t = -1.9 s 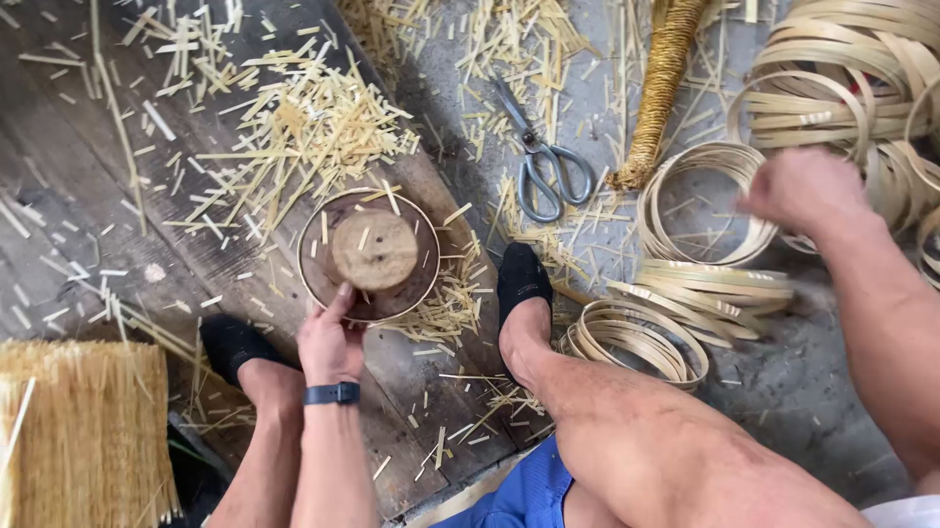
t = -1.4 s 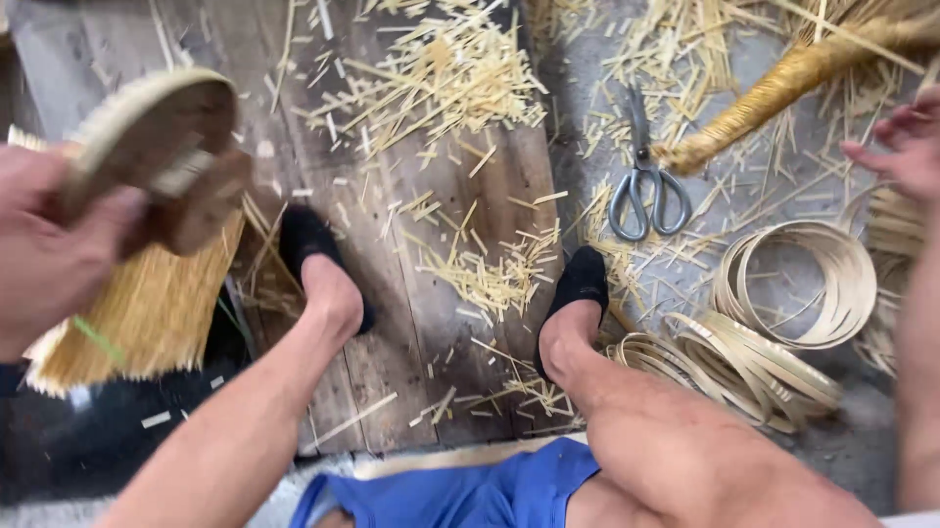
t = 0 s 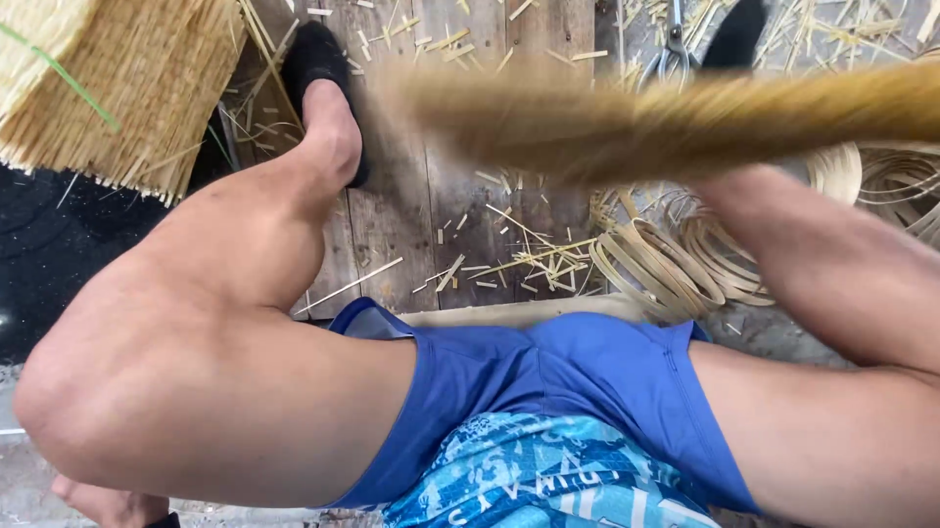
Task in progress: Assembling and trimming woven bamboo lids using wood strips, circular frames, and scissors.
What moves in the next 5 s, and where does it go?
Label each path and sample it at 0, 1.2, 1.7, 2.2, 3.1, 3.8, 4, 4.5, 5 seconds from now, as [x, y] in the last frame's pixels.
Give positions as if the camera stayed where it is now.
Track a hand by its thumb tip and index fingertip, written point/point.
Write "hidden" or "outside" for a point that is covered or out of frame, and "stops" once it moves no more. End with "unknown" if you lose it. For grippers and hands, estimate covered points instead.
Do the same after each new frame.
straw hand broom with gold handle: [690, 120] [428, 10] outside outside outside outside outside outside outside
round dark wooden mold: hidden [13, 500] [154, 389] [135, 351] [315, 12] [337, 40] [353, 23] [355, 52] [503, 112]
round woven bamboo lid: hidden outside [116, 379] [90, 336] outside outside outside [330, 8] [500, 113]
left hand: [397, 45]/[372, 108] [218, 119]/[203, 129] [122, 420]/[100, 405] [90, 374]/[60, 348] [276, 7]/outside [291, 28]/outside [298, 13]/outside [308, 26]/outside [454, 94]/[455, 87]
right hand: [718, 221]/[654, 178] [502, 14]/outside outside outside outside [767, 68]/[748, 7] [799, 28]/outside outside [579, 106]/[611, 16]

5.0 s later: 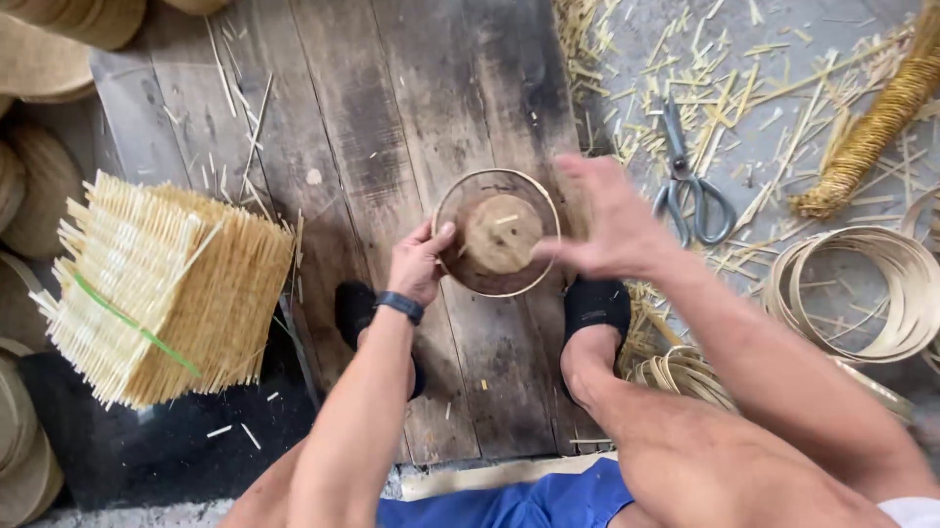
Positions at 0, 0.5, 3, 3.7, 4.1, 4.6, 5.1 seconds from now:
round dark wooden mold: [498, 232] [489, 230] [670, 217] [506, 213] [480, 196] hidden hidden
woven bamboo mat: [117, 286] [117, 286] [117, 286] [84, 318] outside [473, 200] [479, 198]
left hand: [448, 228]/[451, 216] [427, 217]/[453, 219] outside [147, 344]/[112, 326] outside [455, 252]/[420, 213] [425, 224]/[412, 217]
right hand: [550, 247]/[569, 160] [470, 271]/[493, 203] [752, 222]/[732, 201] [543, 217]/[552, 176] [568, 203]/[566, 188] [524, 201]/[529, 187] [529, 188]/[549, 171]

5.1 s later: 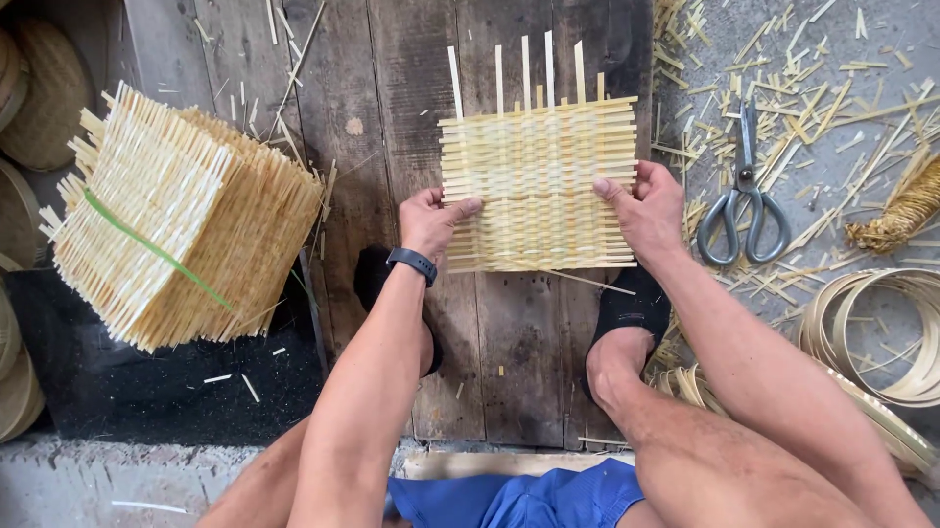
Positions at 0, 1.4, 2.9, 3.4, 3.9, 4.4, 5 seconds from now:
woven bamboo mat: [539, 183] [535, 183] [522, 167] [516, 204] stops
thin bamboo ring: hidden hidden [899, 318] [741, 260] [655, 406] [564, 190] [544, 185]
left hand: [475, 203]/[461, 192] [470, 208]/[457, 202] [532, 245]/[527, 245] [616, 193]/[643, 203] [535, 202]/[578, 303] [419, 179]/[470, 173] [431, 140]/[447, 173]
right hand: [598, 181]/[620, 164] [598, 193]/[611, 174] [849, 320]/[856, 321] [684, 378]/[678, 348] [580, 314]/[585, 296] [712, 94]/[663, 135] [669, 124]/[625, 160]

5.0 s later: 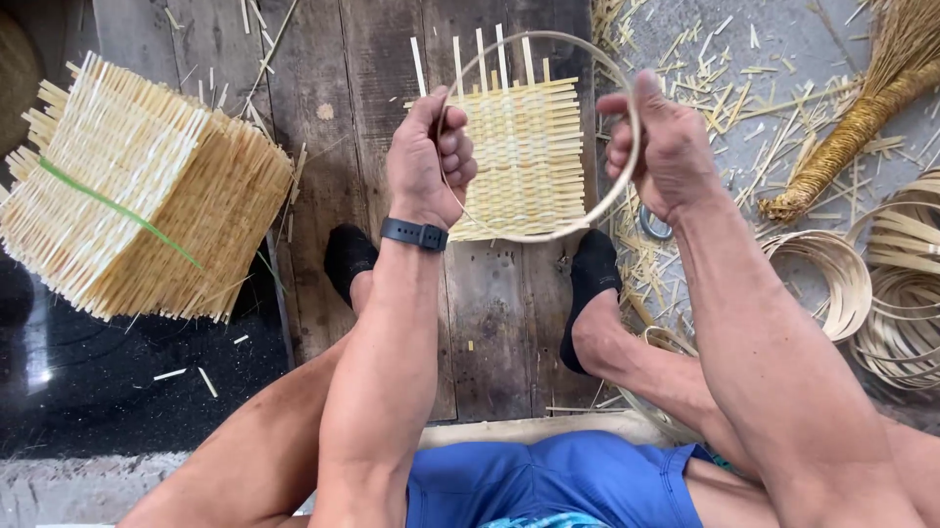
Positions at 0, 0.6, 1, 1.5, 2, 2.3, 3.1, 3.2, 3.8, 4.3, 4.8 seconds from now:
large metal scissors: [655, 220] [655, 220] [655, 220] [655, 220] [655, 220] [655, 220] [655, 220] [655, 220] [655, 220] [655, 220] [704, 181]
woven bamboo mat: [507, 158] [507, 158] [507, 158] [507, 158] [507, 158] [518, 154] [525, 160] [528, 159] [519, 143] [518, 146] [553, 186]
thin bamboo ring: [538, 135] [502, 171] [501, 176] [506, 179] [504, 182] [514, 172] [522, 182] [522, 180] [519, 167] [507, 159] [533, 187]
left hand: [435, 90]/[449, 121] [434, 176]/[431, 158] [437, 183]/[426, 166] [444, 182]/[436, 174] [443, 185]/[436, 180] [491, 124]/[483, 103] [519, 113]/[522, 107] [514, 115]/[519, 109] [509, 99]/[506, 111] [517, 128]/[505, 87] [519, 258]/[539, 242]
right hand: [645, 79]/[607, 115] [564, 158]/[568, 152] [562, 164]/[567, 159] [568, 168]/[577, 158] [567, 175]/[573, 164] [525, 211]/[527, 238] [533, 243]/[534, 261] [531, 240]/[535, 254] [530, 92]/[529, 94] [739, 113]/[751, 114] [677, 236]/[703, 216]

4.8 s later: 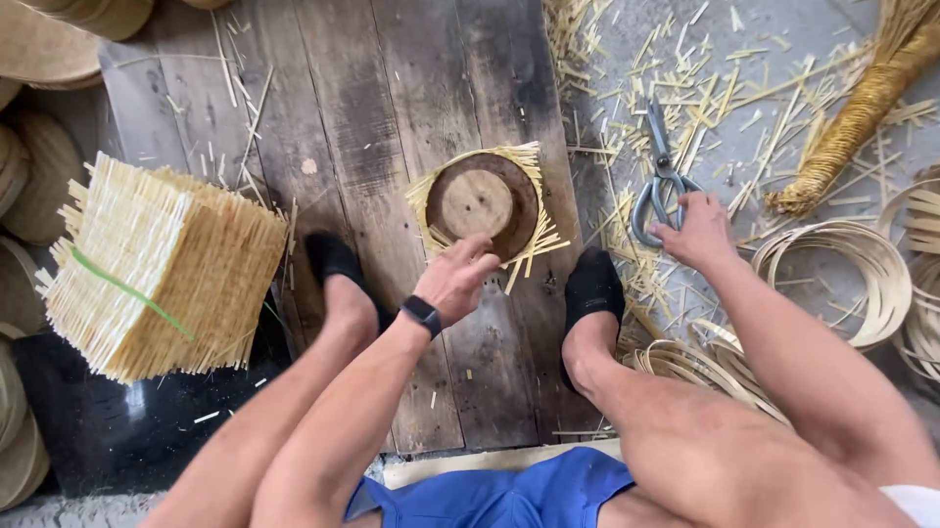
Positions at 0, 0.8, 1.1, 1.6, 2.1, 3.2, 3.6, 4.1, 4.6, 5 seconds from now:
large metal scissors: [664, 173] [611, 198] [556, 226] [564, 195] [572, 183] [602, 178] [604, 171] [611, 184] [610, 180] [594, 181]
round dark wooden mold: [480, 204] [481, 215] [481, 203] [491, 209] [499, 212] [517, 194] [523, 190] [521, 193] [521, 199] [521, 202]
woven bamboo mat: [483, 208] [478, 219] [475, 207] [487, 212] [493, 215] [509, 188] [514, 183] [515, 186] [517, 192] [519, 197]
thin bamboo ring: [482, 205] [478, 218] [479, 205] [489, 210] [496, 214] [516, 194] [522, 191] [520, 195] [519, 202] [521, 203]
left hand: [478, 277]/[494, 260] [501, 263]/[522, 191] [513, 234]/[465, 162] [533, 238]/[489, 169] [520, 257]/[523, 180] [539, 246]/[541, 162] [548, 232]/[522, 152] [531, 245]/[534, 159] [525, 245]/[547, 172] [526, 247]/[553, 185]
right hand: [655, 231]/[682, 206] [582, 239]/[591, 243] [535, 258]/[555, 280] [573, 216]/[612, 193] [585, 201]/[617, 186] [610, 198]/[644, 182] [604, 193]/[648, 172] [643, 188]/[662, 189] [640, 189]/[668, 197] [630, 177]/[649, 179]

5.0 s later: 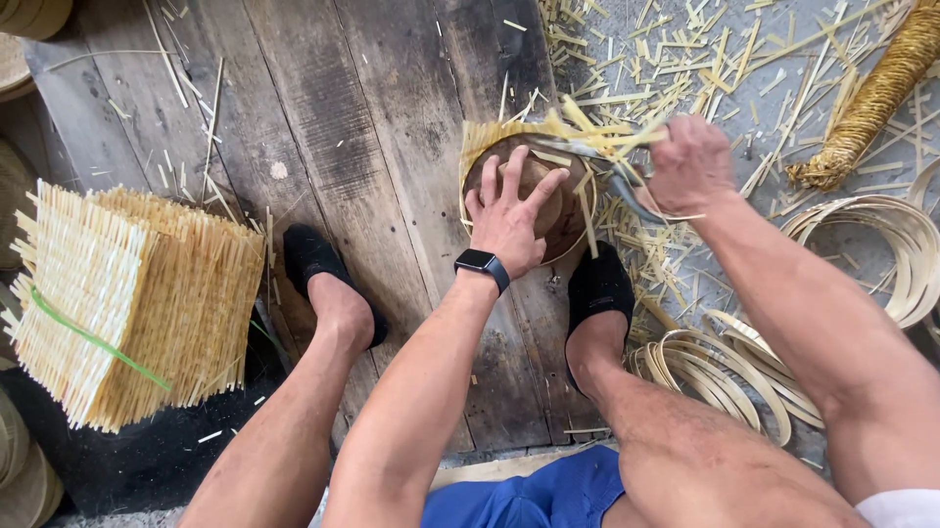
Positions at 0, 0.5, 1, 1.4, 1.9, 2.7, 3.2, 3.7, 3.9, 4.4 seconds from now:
large metal scissors: [609, 164] [610, 156] [605, 150] [611, 154] [661, 130] [688, 141] stops
round dark wooden mold: [529, 197] [528, 193] [531, 195] [531, 196] [524, 197] [533, 201] [532, 199] [540, 193] [540, 191] [537, 219]
woven bamboo mat: [526, 191] [529, 190] [530, 195] [529, 199] [522, 201] [535, 199] [533, 199] [545, 201] [541, 194] [516, 211]
thin bamboo ring: [529, 198] [528, 194] [530, 198] [529, 199] [522, 201] [535, 199] [533, 199] [545, 201] [541, 194] [519, 216]
left hand: [537, 244]/[563, 176] [555, 230]/[540, 149] [558, 228]/[538, 145] [562, 232]/[559, 158] [569, 222]/[531, 151] [549, 131]/[531, 131] [466, 194]/[465, 195] [473, 216]/[486, 219] [515, 244]/[518, 242] [493, 225]/[492, 193]
right hand: [651, 152]/[674, 153] [635, 170]/[670, 155] [616, 173]/[666, 152] [629, 173]/[668, 136] [656, 169]/[691, 161] [577, 163]/[582, 161] [596, 205]/[597, 203] [608, 204]/[597, 205] [588, 223]/[583, 227] [525, 256]/[568, 150]

